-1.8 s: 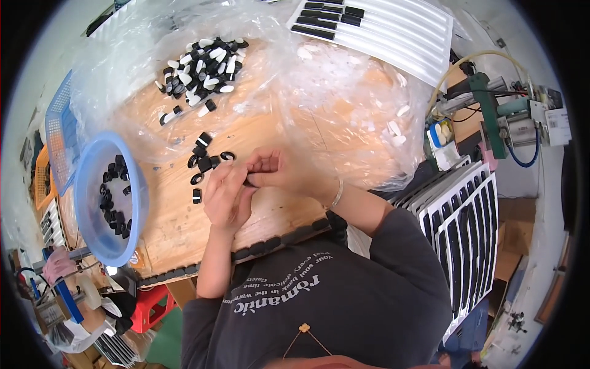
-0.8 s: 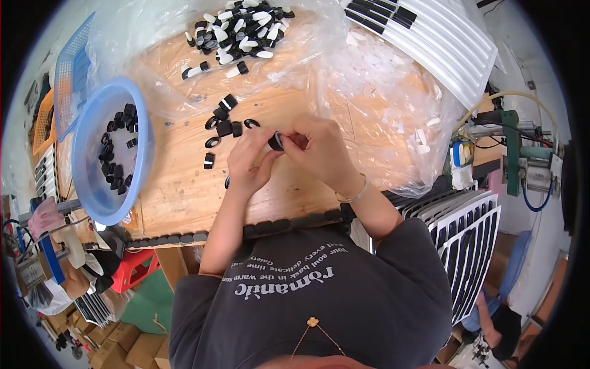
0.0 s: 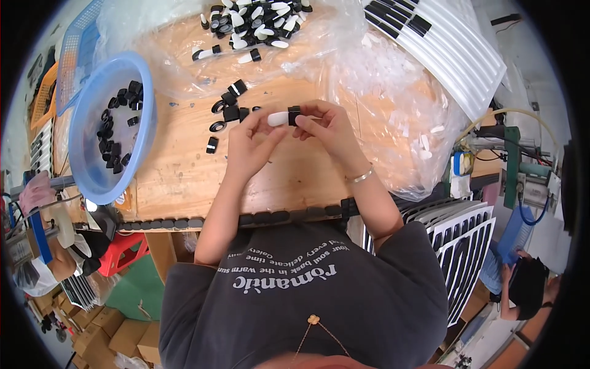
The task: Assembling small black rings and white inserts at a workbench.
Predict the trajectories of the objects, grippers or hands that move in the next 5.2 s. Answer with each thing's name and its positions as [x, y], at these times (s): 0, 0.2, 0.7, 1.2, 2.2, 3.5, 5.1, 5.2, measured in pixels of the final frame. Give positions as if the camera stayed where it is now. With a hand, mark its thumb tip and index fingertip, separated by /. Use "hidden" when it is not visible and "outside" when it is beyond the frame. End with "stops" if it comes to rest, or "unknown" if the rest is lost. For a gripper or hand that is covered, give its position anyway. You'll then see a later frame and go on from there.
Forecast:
black oval ring: [294, 115] [292, 121] [267, 106] hidden hidden hidden hidden hidden
black oval ring: [257, 109] [257, 109] [258, 112] [259, 115] [286, 138] [276, 134] [288, 134] [289, 135]
white plastic insert: [278, 119] [280, 126] [255, 113] hidden hidden hidden hidden hidden
left hand: [282, 128]/[275, 112] [270, 128]/[273, 129] [238, 128]/[240, 129] [255, 123]/[260, 115] [287, 143]/[289, 135] [276, 142]/[273, 122] [281, 141]/[282, 133] [283, 142]/[283, 134]
right hand: [294, 123]/[291, 112] [296, 124]/[292, 114] [272, 107]/[267, 93] [334, 120]/[333, 114] [413, 123]/[415, 120] [422, 135]/[422, 129] [297, 143]/[292, 135] [296, 143]/[292, 135]

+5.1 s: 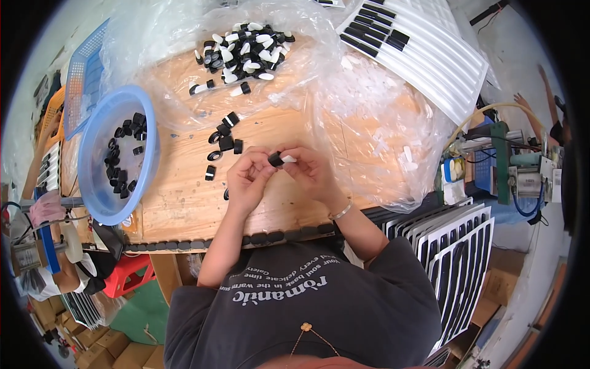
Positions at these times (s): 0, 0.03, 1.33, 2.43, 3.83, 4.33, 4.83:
black oval ring: [276, 160] [276, 160] [286, 156] [278, 158] [284, 164] [277, 162] [263, 153]
white plastic insert: [289, 160] [289, 159] [299, 156] [285, 158] [287, 164] [276, 163] [263, 154]
left hand: [271, 166]/[271, 159] [272, 167]/[271, 160] [279, 167]/[276, 163] [269, 163]/[268, 158] [272, 172]/[271, 164] [270, 163]/[269, 145] [269, 162]/[251, 141]
right hand: [284, 167]/[279, 161] [283, 167]/[278, 161] [289, 165]/[284, 155] [284, 170]/[289, 155] [283, 175]/[287, 165] [274, 177]/[281, 167] [374, 134]/[379, 139]

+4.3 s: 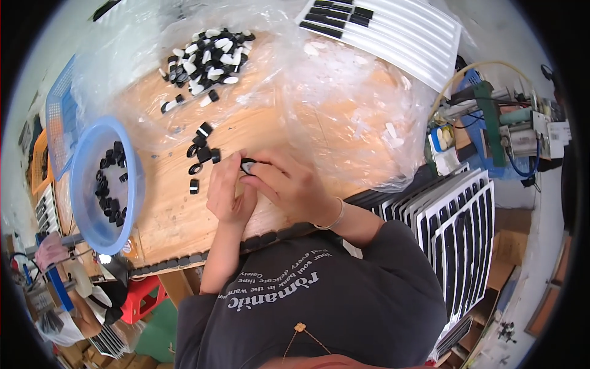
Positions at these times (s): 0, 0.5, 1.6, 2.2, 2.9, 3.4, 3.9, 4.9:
black oval ring: [249, 167] [236, 160] [250, 173] [261, 177] [236, 159] [239, 160] [242, 162] [247, 170]
white plastic insert: [248, 168] [235, 161] [249, 172] [241, 167] [234, 162] hidden hidden hidden
left hand: [244, 168]/[236, 152] [244, 167]/[221, 151] [258, 176]/[244, 161] [262, 183]/[256, 168] [243, 166]/[228, 152] [243, 168]/[229, 152] [248, 169]/[233, 152] [253, 173]/[240, 162]
right hand: [249, 182]/[252, 171] [351, 116]/[357, 120] [258, 172]/[252, 160] [261, 184]/[246, 166] [336, 92]/[346, 92] [338, 102]/[339, 94] [254, 160]/[251, 154] [246, 165]/[247, 157]

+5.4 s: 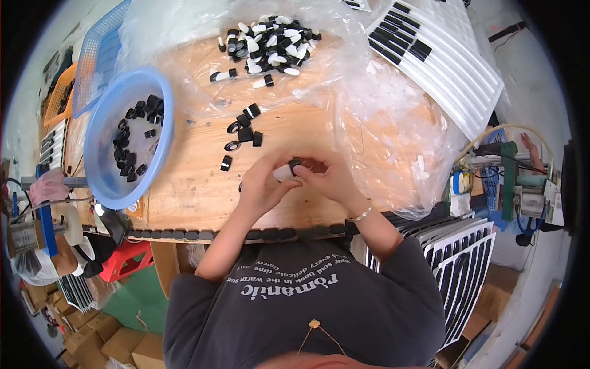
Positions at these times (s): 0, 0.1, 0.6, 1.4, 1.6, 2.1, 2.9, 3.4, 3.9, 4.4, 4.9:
black oval ring: [257, 139] [257, 139] [257, 139] [287, 152] [285, 157] [285, 156] [279, 162] [298, 147] [298, 146] [288, 149] [287, 150]
white plastic insert: [283, 173] [285, 167] [266, 48] hidden hidden hidden hidden hidden hidden hidden hidden
white plastic insert: hidden hidden hidden hidden hidden hidden [290, 164] [311, 147] [307, 147] [289, 152] [288, 154]
left hand: [287, 174]/[286, 158] [279, 173]/[280, 165] [251, 158]/[247, 151] [279, 165]/[294, 151] [284, 163]/[292, 145] [282, 162]/[287, 141] [280, 172]/[276, 153] [286, 156]/[284, 146] [283, 155]/[281, 151] [282, 158]/[281, 143] [285, 160]/[278, 151]
right hand: [298, 167]/[293, 154] [299, 166]/[294, 153] [287, 82]/[291, 68] [427, 118]/[429, 117] [410, 88]/[413, 85] [408, 95]/[408, 90] [288, 172]/[287, 162] [302, 156]/[295, 146] [301, 157]/[307, 143] [298, 159]/[301, 151] [299, 158]/[301, 156]

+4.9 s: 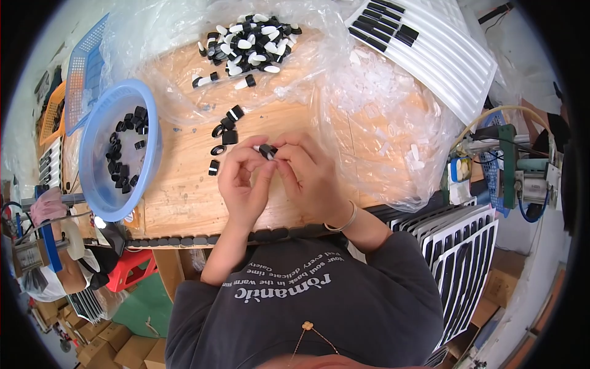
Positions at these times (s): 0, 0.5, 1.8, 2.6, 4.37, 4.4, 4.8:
black oval ring: [267, 151] [273, 154] [275, 146] [284, 142] [264, 151] [259, 152] [269, 159]
white plastic insert: [269, 155] [274, 155] [276, 150] [275, 143] [262, 151] [257, 153] [268, 160]
left hand: [267, 161]/[259, 153] [271, 162]/[263, 156] [273, 158]/[272, 155] [270, 153]/[268, 146] [272, 155]/[259, 137] [267, 157]/[250, 139] [271, 165]/[254, 141]
right hand: [280, 158]/[281, 156] [283, 156]/[284, 155] [285, 154]/[284, 153] [285, 156]/[291, 145] [324, 154]/[324, 142] [346, 141]/[345, 130] [381, 131]/[378, 125]

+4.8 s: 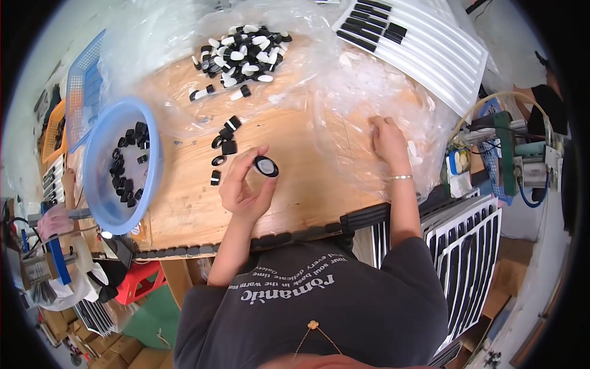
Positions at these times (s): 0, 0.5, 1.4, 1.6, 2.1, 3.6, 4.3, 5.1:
black oval ring: [266, 166] [268, 161] [271, 161] [271, 163] [274, 168] [265, 153] [275, 166] [266, 151]
white plastic insert: [265, 167] [267, 162] [272, 162] [271, 163] [274, 167] [263, 154] [260, 158] [257, 161]
left hand: [269, 171]/[250, 150] [274, 170]/[256, 148] [274, 164]/[262, 149] [268, 165]/[259, 151] [274, 165]/[267, 153] [267, 159]/[257, 141] [279, 167]/[268, 156] [245, 174]/[244, 159]
right hand: [377, 130]/[374, 125] [350, 125]/[349, 116] [283, 172]/[281, 166] [281, 169]/[281, 166] [276, 171]/[269, 156] [342, 122]/[343, 118] [276, 164]/[273, 146] [266, 147]/[258, 149]

